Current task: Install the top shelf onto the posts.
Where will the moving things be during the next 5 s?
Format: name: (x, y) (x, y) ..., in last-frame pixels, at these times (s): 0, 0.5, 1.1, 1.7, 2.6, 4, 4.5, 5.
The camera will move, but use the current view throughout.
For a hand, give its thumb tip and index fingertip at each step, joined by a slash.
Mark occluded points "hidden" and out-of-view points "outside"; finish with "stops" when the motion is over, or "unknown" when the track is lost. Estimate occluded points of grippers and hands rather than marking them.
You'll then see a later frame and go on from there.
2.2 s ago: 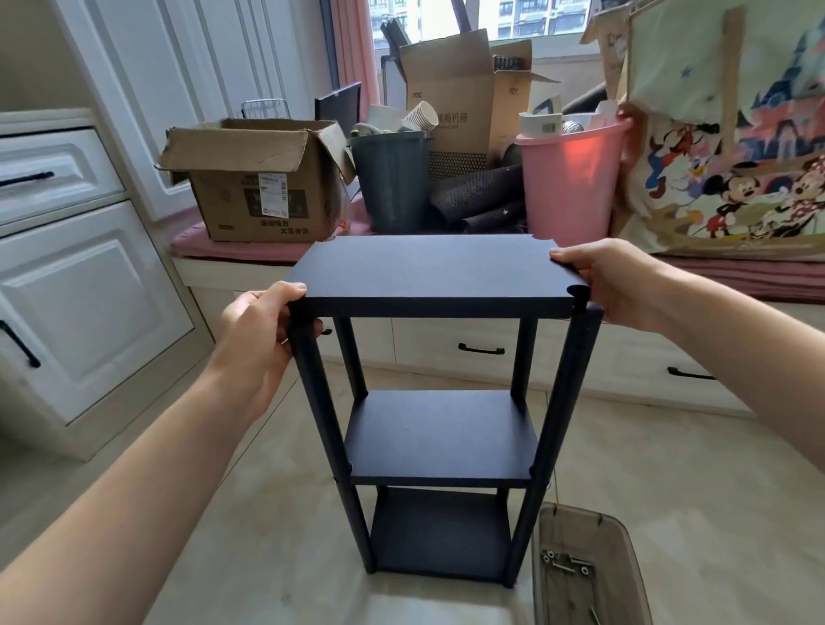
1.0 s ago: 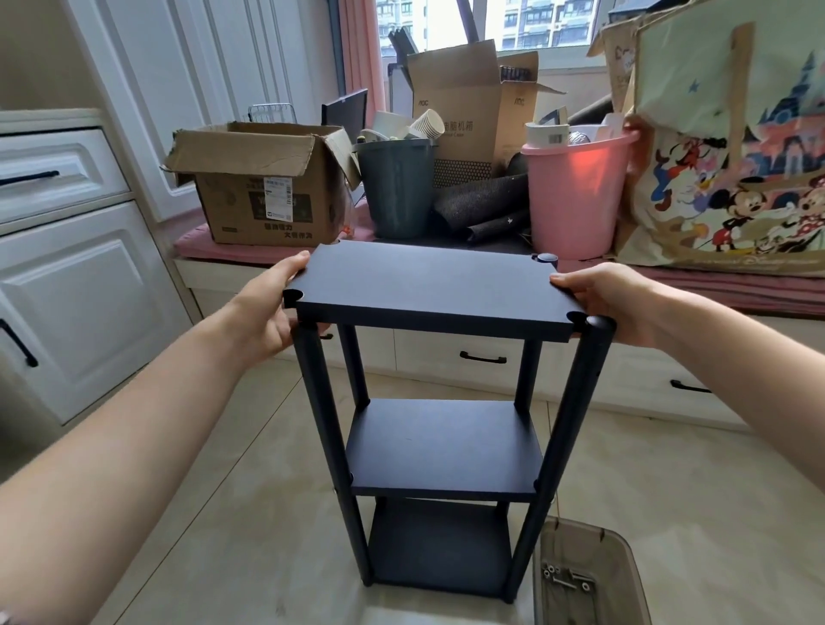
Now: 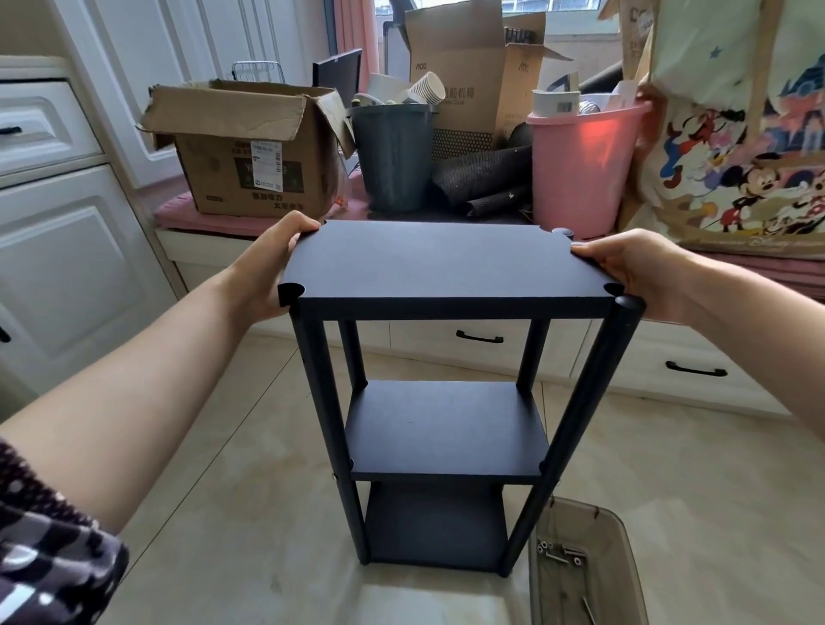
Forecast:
black shelf panel with notched corners: (446, 263) (444, 257) (446, 251) (456, 259) (463, 266) (459, 273) (457, 296) (455, 307)
left hand: (321, 222)/(337, 245) (329, 208)/(335, 232) (327, 209)/(336, 233) (343, 220)/(348, 244) (341, 270)/(354, 292) (336, 293)/(349, 303) (352, 298)/(364, 309) (351, 305)/(367, 311)
right hand: (567, 253)/(554, 260) (570, 249)/(552, 251) (557, 223)/(557, 243) (564, 240)/(562, 261) (566, 240)/(564, 258) (567, 246)/(564, 268) (560, 263)/(564, 293) (556, 271)/(557, 302)

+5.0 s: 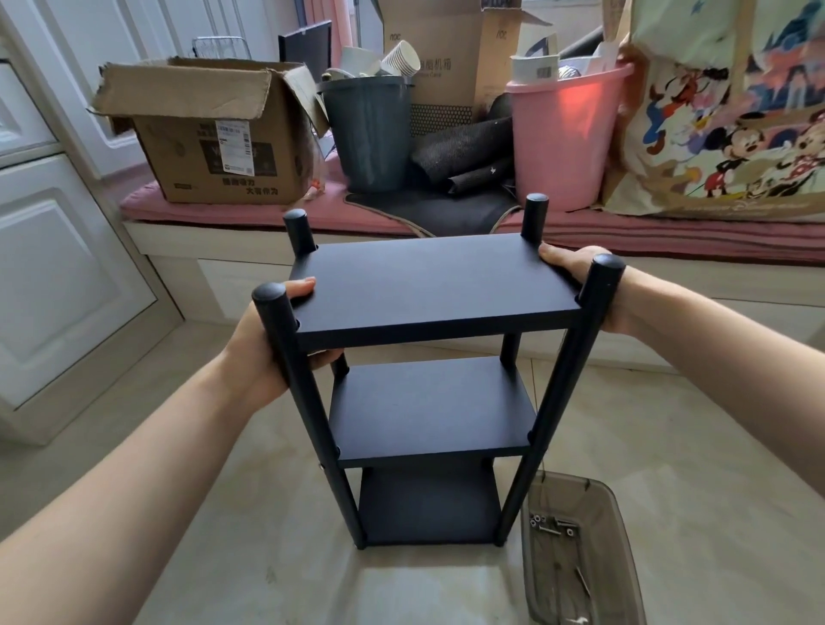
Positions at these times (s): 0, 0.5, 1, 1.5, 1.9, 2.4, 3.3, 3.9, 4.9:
black shelf panel with notched corners: (431, 283) (414, 283) (407, 288) (409, 291) (402, 291) (394, 299) (413, 279) (411, 280) (426, 285)
black four-post rack frame: (432, 410) (418, 412) (409, 432) (410, 439) (407, 440) (406, 437) (408, 447) (409, 453) (427, 447)
left hand: (320, 287)/(337, 292) (269, 279)/(280, 286) (208, 283)/(246, 277) (254, 303)/(266, 280) (256, 315)/(265, 280) (334, 426)/(324, 316) (492, 377)/(434, 313) (474, 395)/(440, 327) (495, 379)/(456, 319)
right hand: (535, 241)/(538, 274) (531, 262)/(523, 279) (546, 289)/(543, 296) (581, 300)/(549, 321) (549, 343)/(539, 317) (548, 283)/(554, 315) (447, 310)/(436, 331) (459, 332)/(428, 342) (532, 350)/(516, 356)

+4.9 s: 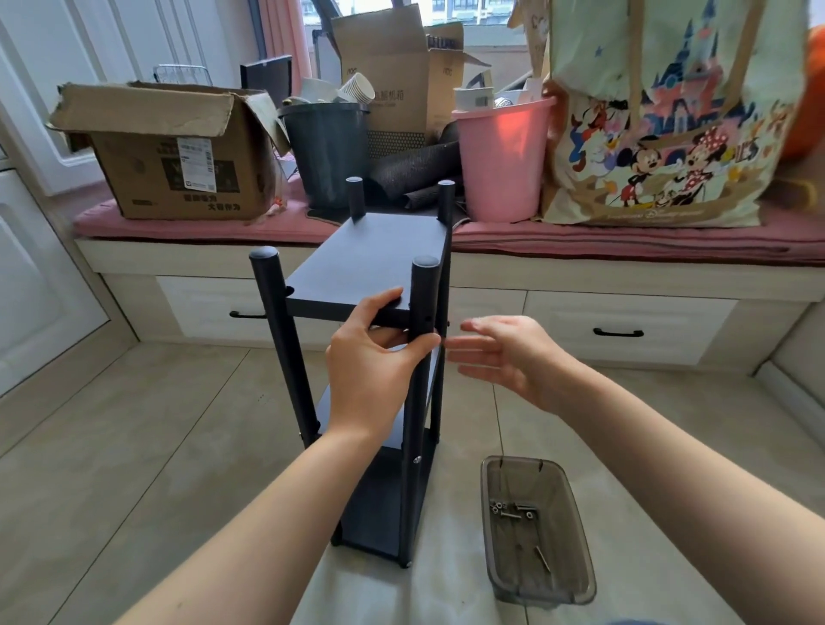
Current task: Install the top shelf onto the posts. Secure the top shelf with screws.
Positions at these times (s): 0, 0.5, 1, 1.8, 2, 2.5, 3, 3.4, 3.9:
black shelf panel with notched corners: (374, 260) (390, 268) (397, 280) (393, 272) (393, 263) (382, 258) stops
black four-post rack frame: (380, 406) (420, 390) (423, 384) (420, 375) (417, 379) (375, 394) stops
silver screw: hidden hidden hidden hidden hidden (496, 385) (462, 323) (457, 325) (456, 317)
left hand: (436, 339)/(401, 290) (449, 334)/(415, 290) (445, 333)/(419, 299) (450, 336)/(422, 298) (456, 333)/(427, 295) (454, 333)/(425, 290) (388, 313)/(349, 311) (416, 293)/(424, 305) (416, 296)/(432, 306)
right hand: (472, 322)/(458, 330) (535, 482)/(526, 480) (508, 523)/(508, 514) (504, 518)/(505, 517) (503, 502)/(509, 501) (501, 385)/(511, 382) (457, 337)/(478, 339) (449, 346)/(472, 346) (448, 328)/(465, 328)

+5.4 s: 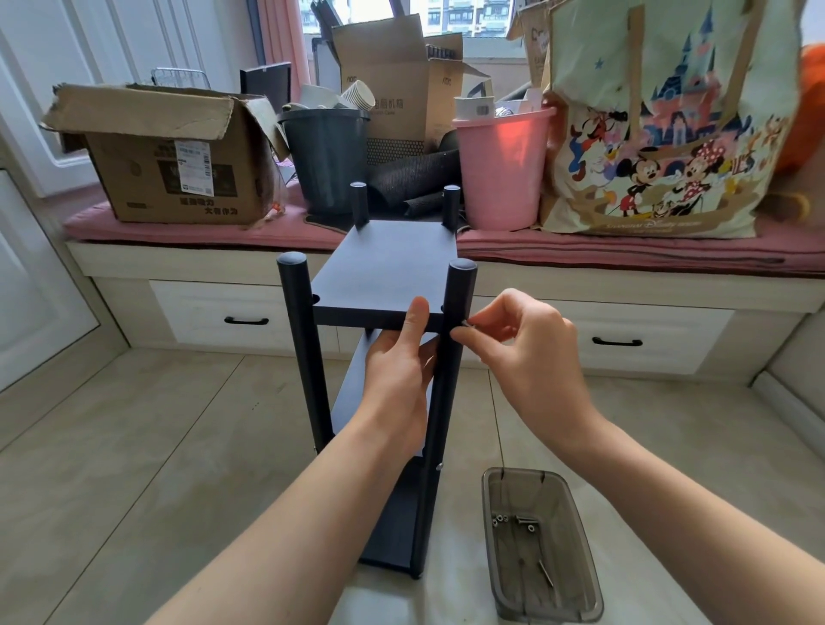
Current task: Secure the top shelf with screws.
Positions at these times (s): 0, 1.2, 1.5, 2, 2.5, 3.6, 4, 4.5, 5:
right hand: (452, 328)/(472, 329) (471, 322)/(466, 329) (470, 323)/(464, 331) (462, 329)/(467, 324) (463, 328)/(464, 322) (454, 319)/(466, 331) (455, 327)/(464, 326) (454, 334)/(465, 331) (453, 324)/(459, 331)

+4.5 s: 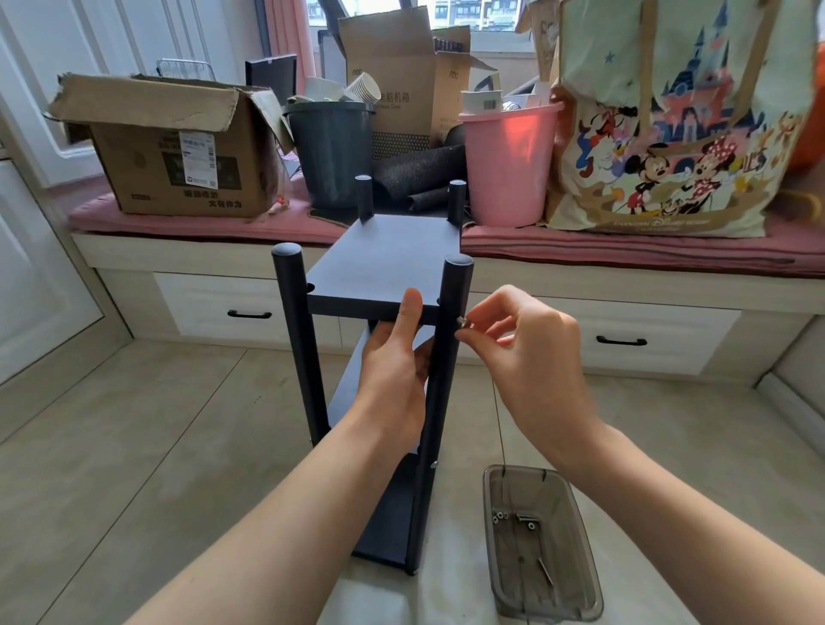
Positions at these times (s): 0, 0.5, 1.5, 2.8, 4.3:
right hand: (459, 329)/(470, 326) (457, 319)/(463, 327) (463, 320)/(464, 318) (451, 323)/(462, 322) (432, 327)/(439, 266)

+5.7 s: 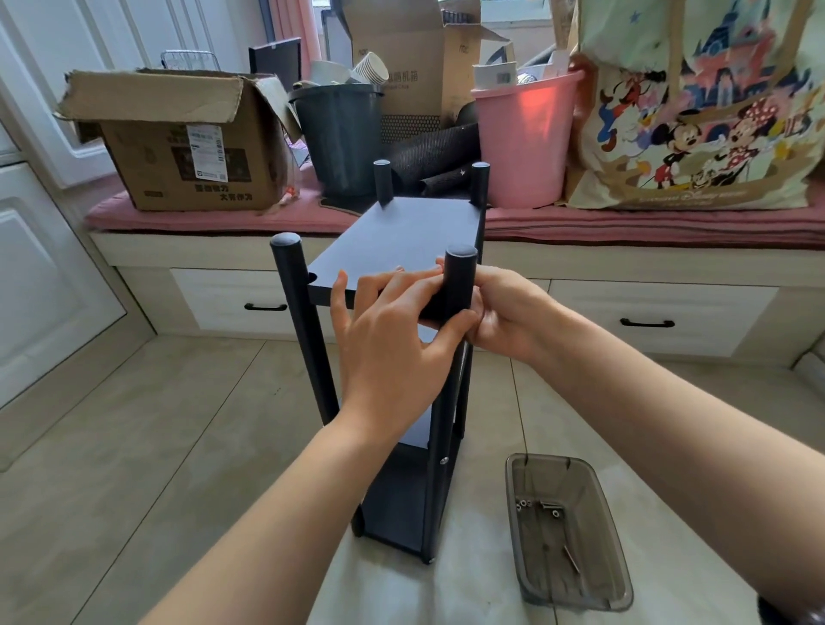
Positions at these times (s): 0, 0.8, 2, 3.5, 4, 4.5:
black shelf panel with notched corners: (402, 242) (418, 245) (463, 270) (403, 243) (253, 248) (101, 306)
black four-post rack frame: (406, 399) (429, 393) (480, 377) (415, 395) (296, 407) (193, 445)
small silver nut: hidden hidden hidden hidden (361, 340) (219, 373)
left hand: (472, 301)/(452, 267) (475, 295)/(460, 273) (512, 295)/(517, 281) (477, 294)/(462, 266) (314, 277)/(312, 264) (87, 337)/(98, 332)
right hand: (439, 266)/(414, 283) (556, 451)/(549, 459) (521, 504)/(518, 515) (467, 343)/(457, 348) (361, 338)/(351, 346) (219, 370)/(214, 379)

